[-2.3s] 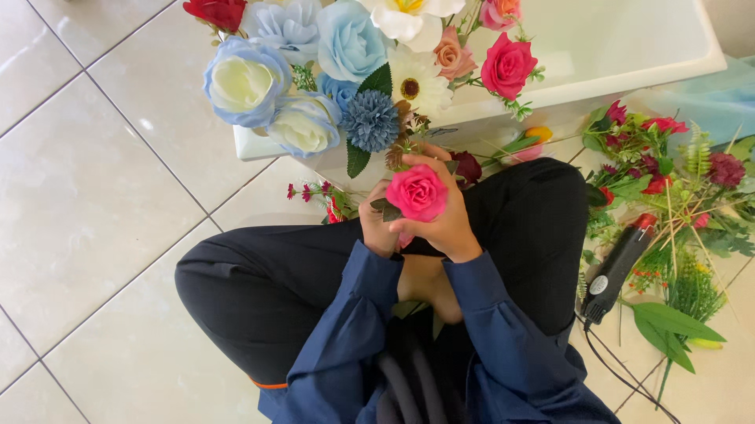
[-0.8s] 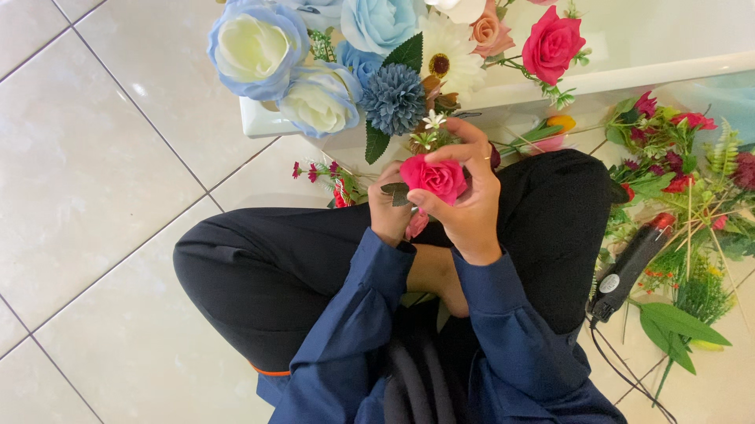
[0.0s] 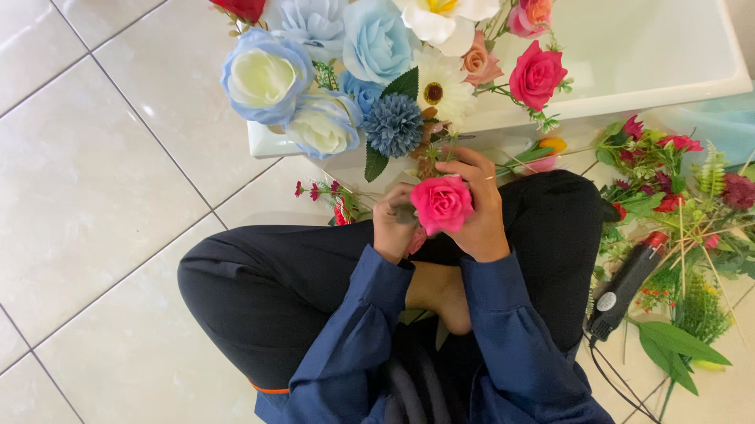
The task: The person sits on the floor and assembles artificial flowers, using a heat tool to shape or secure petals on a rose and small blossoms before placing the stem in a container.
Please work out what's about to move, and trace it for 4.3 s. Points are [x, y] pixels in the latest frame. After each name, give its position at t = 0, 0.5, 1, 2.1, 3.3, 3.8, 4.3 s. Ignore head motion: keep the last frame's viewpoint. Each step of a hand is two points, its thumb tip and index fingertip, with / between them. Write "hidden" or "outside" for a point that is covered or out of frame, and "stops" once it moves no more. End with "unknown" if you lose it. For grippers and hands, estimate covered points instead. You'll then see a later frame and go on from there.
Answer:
hot pink rose with dark leaves and white sprig: [441, 204] [447, 201] [451, 207] [465, 212] [452, 206] [457, 213] [448, 215]
left hand: [432, 211]/[429, 211] [424, 203]/[435, 218] [427, 201]/[430, 219] [435, 209]/[436, 217] [440, 217]/[431, 200] [456, 228]/[442, 195] [453, 218]/[441, 194]
right hand: [414, 229]/[439, 173] [406, 209]/[435, 182] [407, 208]/[429, 195] [425, 208]/[453, 212] [440, 220]/[451, 200] [444, 216]/[455, 207] [440, 219]/[447, 210]

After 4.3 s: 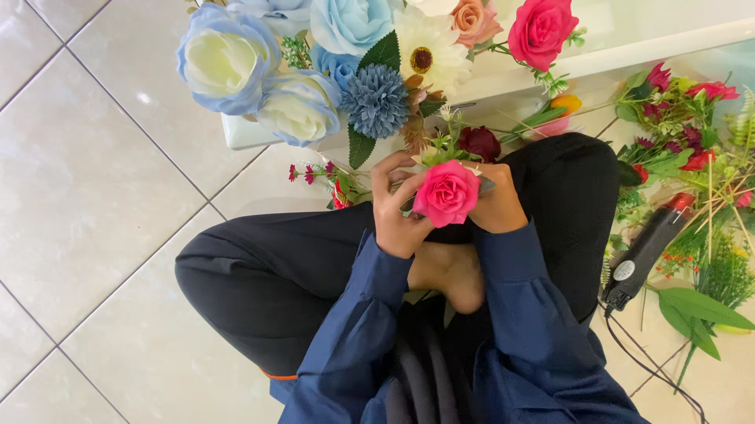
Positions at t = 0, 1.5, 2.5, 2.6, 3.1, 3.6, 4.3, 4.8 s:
hot pink rose with dark leaves and white sprig: [446, 193] [446, 206] outside outside outside outside outside [634, 3]
left hand: [450, 199]/[434, 174] [453, 217]/[442, 188] [429, 179]/[436, 168] [423, 178]/[435, 170] [428, 180]/[440, 177] [429, 172]/[437, 177] stops
right hand: [439, 197]/[447, 186] [437, 197]/[437, 192] outside outside outside outside outside [576, 42]/[586, 39]

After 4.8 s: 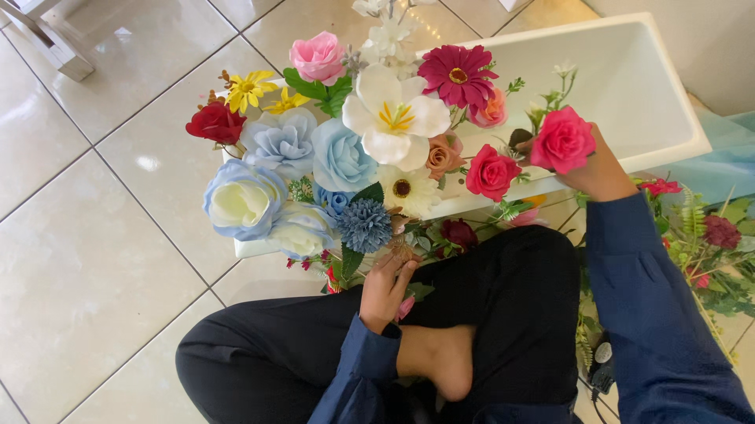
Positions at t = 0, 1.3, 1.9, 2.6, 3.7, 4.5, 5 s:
hot pink rose with dark leaves and white sprig: [563, 140] [527, 133] [526, 126] [529, 142] stops
light pink rose with pale sprigs: hidden hidden hidden hidden [449, 326] [412, 363] [440, 348]
left hand: [412, 267]/[420, 268] [414, 270]/[421, 270] [397, 268]/[406, 260] [404, 286]/[406, 280] [438, 368]/[439, 320] [414, 365]/[413, 326] [432, 344]/[431, 319]
right hand: [524, 164]/[532, 161] [506, 146]/[518, 148] [515, 160]/[528, 165] [449, 249]/[450, 235] [479, 341]/[484, 322] [458, 351]/[463, 325] [433, 361]/[439, 329]

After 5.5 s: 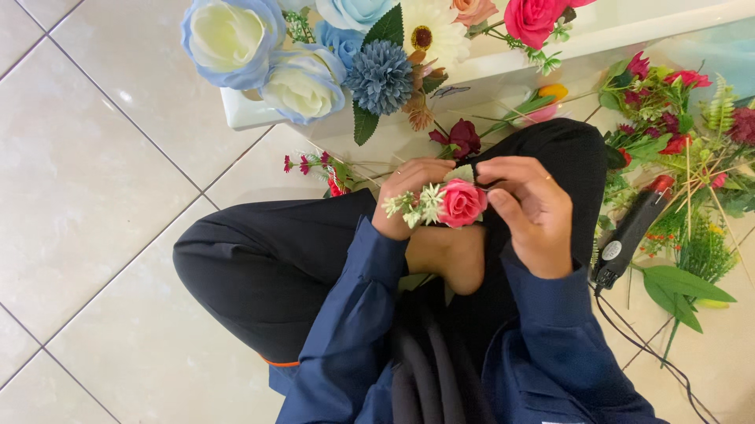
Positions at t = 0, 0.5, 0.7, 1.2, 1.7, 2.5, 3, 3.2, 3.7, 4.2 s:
light pink rose with pale sprigs: [460, 203] [464, 205] [432, 193] [399, 176] [390, 172] [439, 200] [466, 206] [470, 202] [472, 202] hidden
hot pink rose with green sprigs: [687, 79] [687, 79] [687, 79] [687, 79] [687, 79] [687, 79] [687, 79] [692, 86] outside [594, 223]
black heat gun with red nozzle: [631, 232] [631, 232] [631, 232] [639, 224] [728, 236] [642, 221] [637, 230] stops
left hand: [450, 208]/[450, 183] [456, 203]/[460, 181] [452, 194]/[438, 174] [450, 207]/[442, 173] [448, 203]/[461, 167] [454, 187]/[453, 165] [447, 185]/[474, 177] [447, 183]/[474, 175] [451, 182]/[471, 170] [443, 200]/[447, 166]
right hand: [488, 193]/[483, 176] [489, 213]/[489, 203] [516, 199]/[512, 192] [593, 259]/[629, 252] [722, 292]/[697, 260] [628, 250]/[662, 242] [688, 114]/[691, 116] [689, 115]/[691, 118] outside [596, 235]/[597, 202]

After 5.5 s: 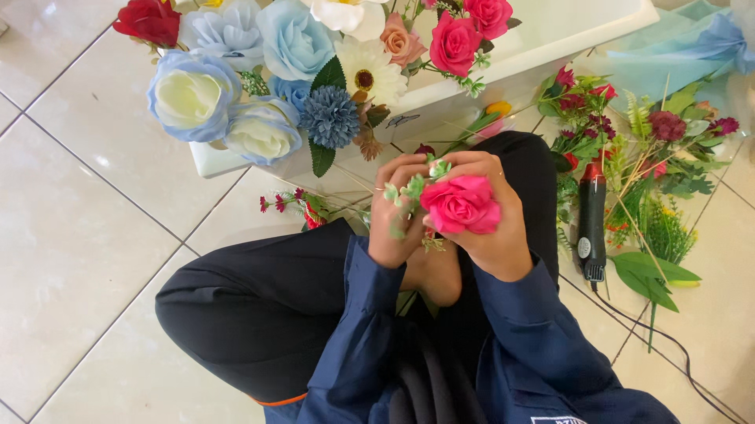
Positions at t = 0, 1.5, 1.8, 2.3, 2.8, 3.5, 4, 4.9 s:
hot pink rose with green sprigs: [460, 205] [480, 190] [481, 192] [443, 176] [449, 168] [474, 181] stops
black heat gun with red nozzle: [591, 221] [604, 255] [565, 280] [538, 273] [521, 264] stops
left hand: [434, 200]/[434, 190] [437, 199]/[437, 205] [438, 201]/[441, 196] [415, 193]/[421, 186] [420, 191]/[420, 211] [437, 197]/[439, 211] [438, 201]/[445, 192] [439, 201]/[445, 186]
right hand: [421, 225]/[446, 190] [638, 346]/[619, 240] [615, 356]/[576, 270] [576, 350]/[547, 265] [543, 331]/[533, 260] stops

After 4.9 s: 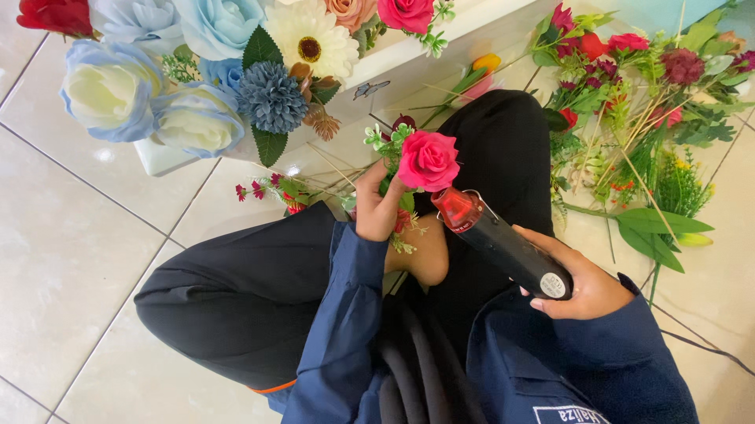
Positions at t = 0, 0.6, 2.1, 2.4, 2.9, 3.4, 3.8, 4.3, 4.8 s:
hot pink rose with green sprigs: [428, 161] [412, 168] [447, 177] [443, 161] [453, 183] [446, 197] [444, 173] [414, 156] [427, 159]
black heat gun with red nozzle: [504, 244] [529, 239] [551, 257] [535, 257] [553, 231] [551, 229] [557, 232] [505, 247] [503, 243]
left hand: [406, 179]/[414, 161] [375, 171]/[386, 175] [418, 194]/[416, 182] [407, 194]/[418, 170] [408, 187]/[421, 171] [399, 201]/[417, 204] [422, 192]/[416, 190] [408, 176]/[408, 169] [413, 180]/[412, 180]
right hand: [532, 310]/[517, 236] [561, 307]/[542, 224] [600, 323]/[567, 239] [576, 325]/[550, 244] [583, 310]/[569, 223] [580, 309]/[570, 223] [586, 314]/[573, 225] [533, 312]/[520, 234] [529, 307]/[518, 232]

